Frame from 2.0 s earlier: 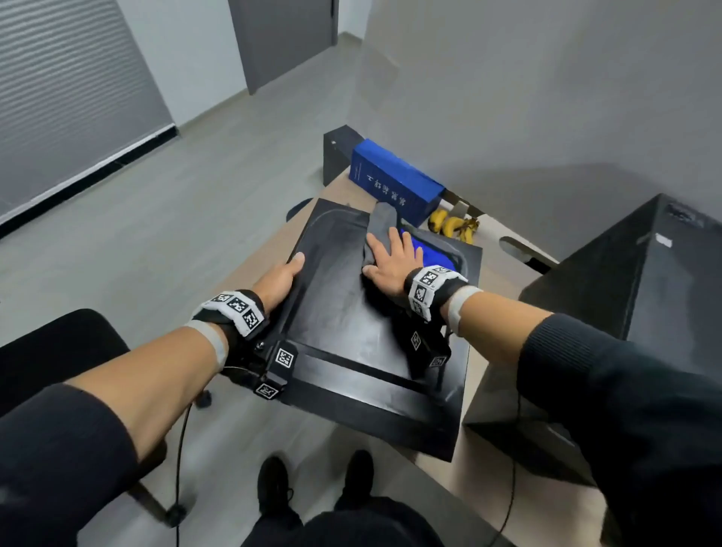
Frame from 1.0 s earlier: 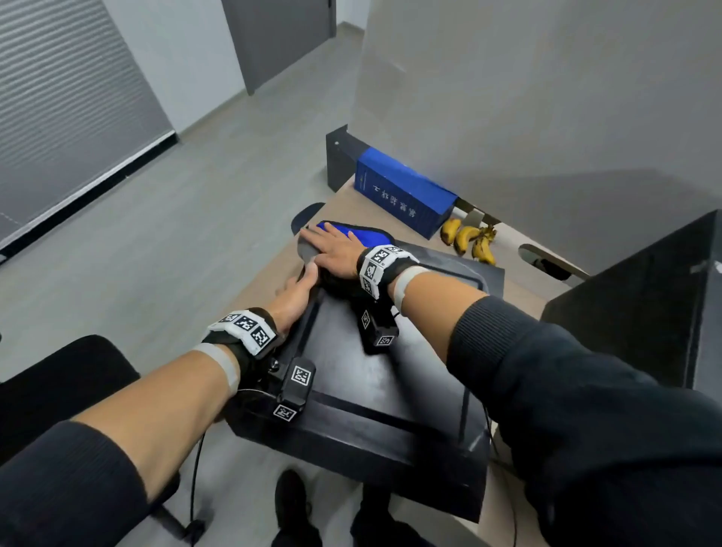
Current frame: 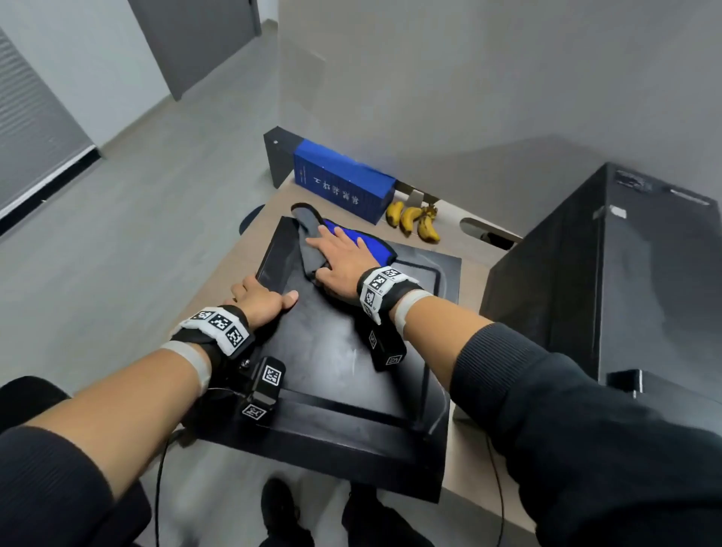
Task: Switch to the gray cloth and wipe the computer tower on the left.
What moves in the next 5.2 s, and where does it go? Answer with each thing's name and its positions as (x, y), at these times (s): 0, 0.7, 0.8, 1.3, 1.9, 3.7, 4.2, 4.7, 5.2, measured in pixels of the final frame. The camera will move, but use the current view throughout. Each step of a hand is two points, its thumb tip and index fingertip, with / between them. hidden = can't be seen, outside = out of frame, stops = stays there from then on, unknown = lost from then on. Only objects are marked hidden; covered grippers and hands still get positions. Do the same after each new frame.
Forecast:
gray and blue cloth: (338, 244) (421, 361) (421, 365) (427, 376) (423, 384) (311, 356) (429, 349) (408, 244) (395, 252)
left hand: (294, 293)/(247, 281) (293, 292)/(243, 283) (295, 291)/(243, 281) (312, 326)/(241, 286) (311, 327)/(240, 290) (265, 265)/(264, 283) (310, 287)/(250, 277) (324, 299)/(248, 272) (326, 298)/(252, 268)
right hand: (320, 270)/(309, 237) (393, 380)/(417, 334) (391, 384)/(416, 335) (400, 395)/(426, 342) (394, 399)/(418, 347) (262, 422)/(249, 370) (390, 366)/(403, 319) (376, 250)/(387, 219) (372, 252)/(368, 224)

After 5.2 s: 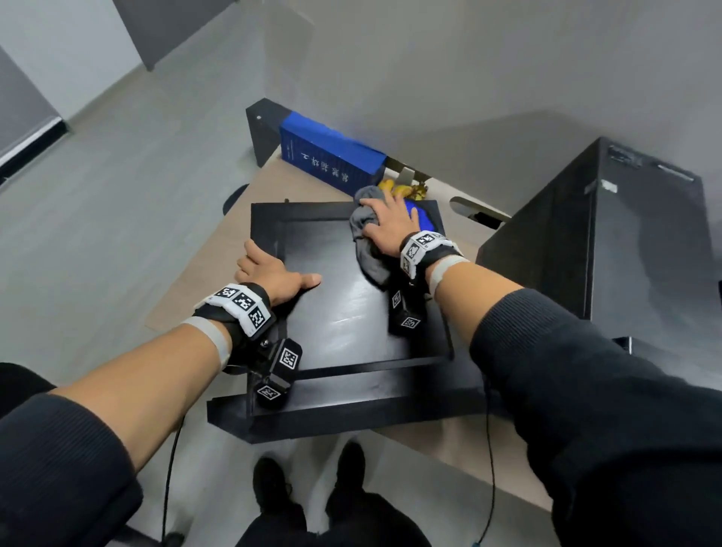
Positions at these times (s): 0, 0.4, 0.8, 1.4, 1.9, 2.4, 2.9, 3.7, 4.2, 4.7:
black computer tower: (347, 316) (347, 316) (347, 316) (347, 316) (347, 316) (347, 316) (347, 316) (355, 331) (343, 324) (332, 300)
gray and blue cloth: (387, 230) (438, 255) (349, 237) (315, 320) (378, 416) (429, 433) (292, 408) (451, 426) (430, 429) (391, 413)
left hand: (318, 276)/(240, 246) (328, 255)/(272, 229) (268, 196)/(304, 240) (279, 198)/(293, 237) (317, 304)/(265, 281) (310, 322)/(259, 304) (231, 339)/(230, 321) (238, 345)/(238, 372) (220, 328)/(213, 355) (333, 293)/(254, 322)
right hand: (364, 229)/(359, 202) (424, 258)/(437, 229) (322, 259)/(314, 232) (299, 355)/(274, 330) (374, 459)/(345, 428) (410, 479)/(397, 420) (284, 452)/(257, 394) (446, 438)/(491, 429) (451, 408)/(454, 414) (423, 404)/(406, 406)

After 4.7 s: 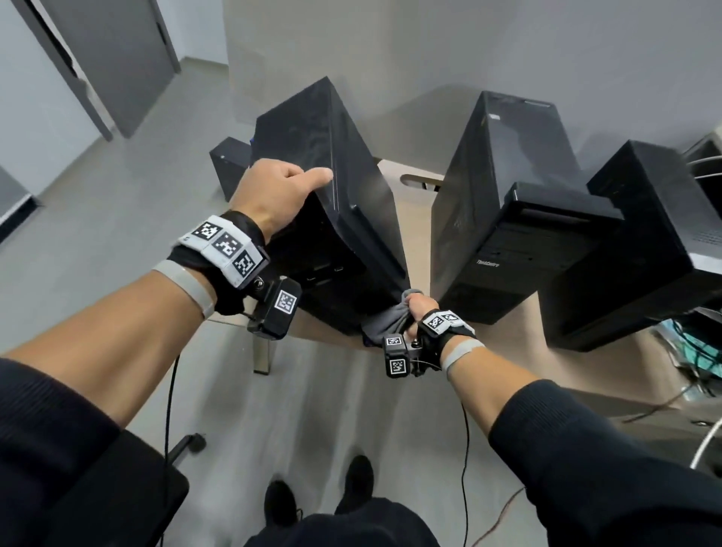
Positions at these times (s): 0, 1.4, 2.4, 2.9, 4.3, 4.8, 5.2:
black computer tower: (327, 214) (372, 216) (349, 204) (284, 225) (305, 247) stops
gray and blue cloth: (390, 319) (306, 281) (277, 273) (190, 267) (378, 289) (378, 289) (365, 284)
left hand: (329, 167)/(285, 198) (313, 224)/(315, 212) (272, 241)/(269, 244) (193, 235)/(194, 246) (400, 301)/(376, 266) (386, 262)/(375, 261) (238, 253)/(209, 257)
right hand: (412, 304)/(401, 311) (317, 253)/(311, 271) (345, 156)/(373, 183) (392, 197)/(385, 211) (402, 283)/(397, 290) (372, 300)/(374, 255) (366, 293)/(367, 268)

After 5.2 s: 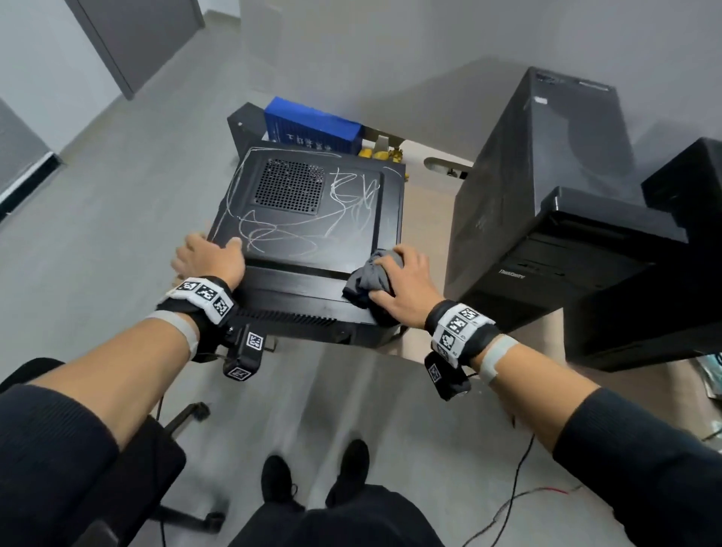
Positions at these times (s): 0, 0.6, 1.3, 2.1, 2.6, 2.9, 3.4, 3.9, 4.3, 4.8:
gray and blue cloth: (372, 284) (324, 311) (236, 262) (264, 210) (238, 218) (248, 196) (252, 200) (269, 168) (317, 177) (248, 181)
left hand: (238, 239)/(207, 240) (222, 239)/(195, 256) (197, 237)/(216, 259) (202, 248)/(219, 263) (166, 235)/(202, 271) (177, 207)/(212, 244) (180, 207)/(221, 249) (262, 189)/(244, 210) (267, 184)/(232, 201) (268, 207)/(226, 197)
right hand: (372, 295)/(376, 266) (339, 319)/(341, 307) (240, 268)/(259, 258) (272, 217)/(282, 203) (254, 229)/(233, 224) (259, 201)/(231, 191) (254, 198)/(246, 198) (266, 154)/(256, 147) (327, 166)/(317, 155) (248, 172)/(235, 172)

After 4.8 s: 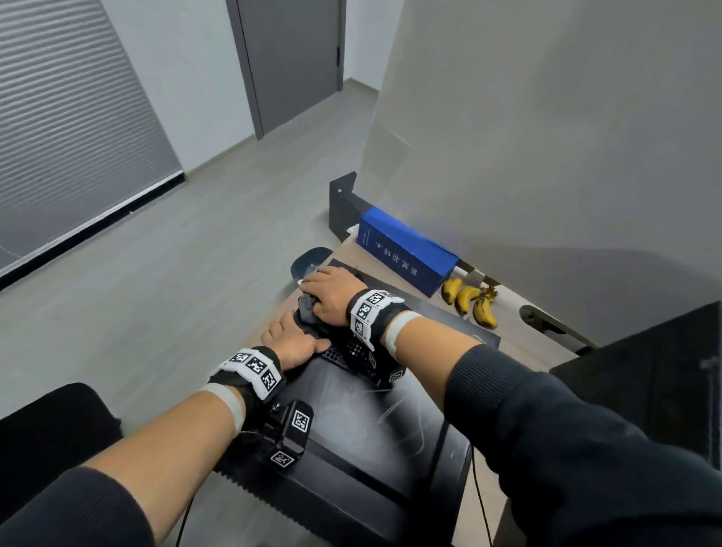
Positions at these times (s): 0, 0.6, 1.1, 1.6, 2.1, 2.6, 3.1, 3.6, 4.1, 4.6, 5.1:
gray and blue cloth: (314, 310) (389, 321) (406, 357) (378, 457) (416, 486) (434, 471) (466, 361) (459, 353) (420, 429) (414, 325) (417, 328)
left hand: (325, 341)/(289, 311) (330, 341)/(295, 312) (334, 333)/(297, 313) (324, 361)/(282, 328) (368, 374)/(301, 321) (370, 359)/(305, 308) (380, 332)/(319, 279) (380, 331)/(318, 280) (373, 333)/(314, 285) (370, 344)/(318, 283) (370, 344)/(319, 283)
right hand: (316, 306)/(306, 293) (397, 318)/(397, 290) (408, 365)/(396, 325) (390, 471)/(367, 423) (407, 504)/(406, 445) (428, 493)/(452, 429) (469, 370)/(484, 334) (446, 357)/(462, 326) (395, 456)/(403, 398) (389, 333)/(402, 308) (406, 327)/(408, 308)

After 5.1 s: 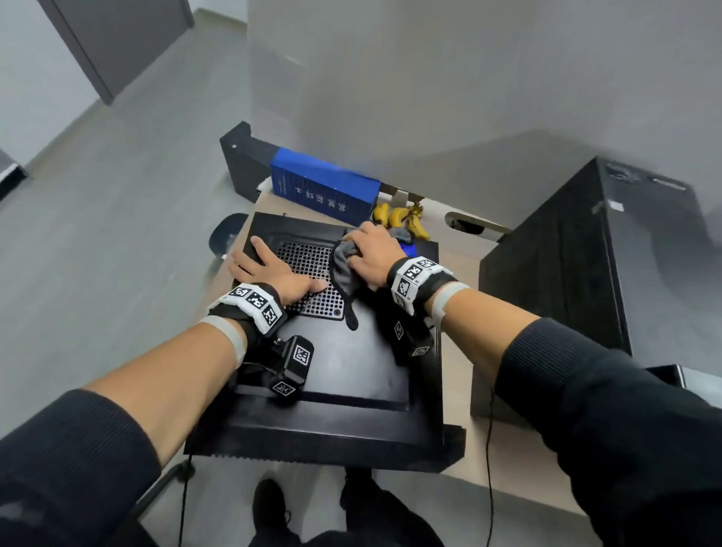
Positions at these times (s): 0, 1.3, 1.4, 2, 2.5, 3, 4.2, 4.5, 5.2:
gray and blue cloth: (363, 257) (306, 237) (284, 233) (382, 256) (414, 367) (408, 336) (250, 362) (271, 282) (259, 390)
left hand: (323, 286)/(250, 242) (319, 286)/(230, 252) (317, 288)/(227, 251) (317, 285)/(229, 249) (318, 289)/(232, 256) (308, 337)/(212, 316) (199, 311)/(241, 328) (180, 335)/(206, 339) (196, 333)/(208, 343)
right hand: (353, 258)/(349, 241) (290, 257)/(278, 235) (266, 254)/(251, 239) (360, 250)/(362, 223) (404, 374)/(403, 327) (402, 345)/(401, 302) (233, 419)/(201, 381) (251, 302)/(249, 261) (256, 461)/(215, 427)

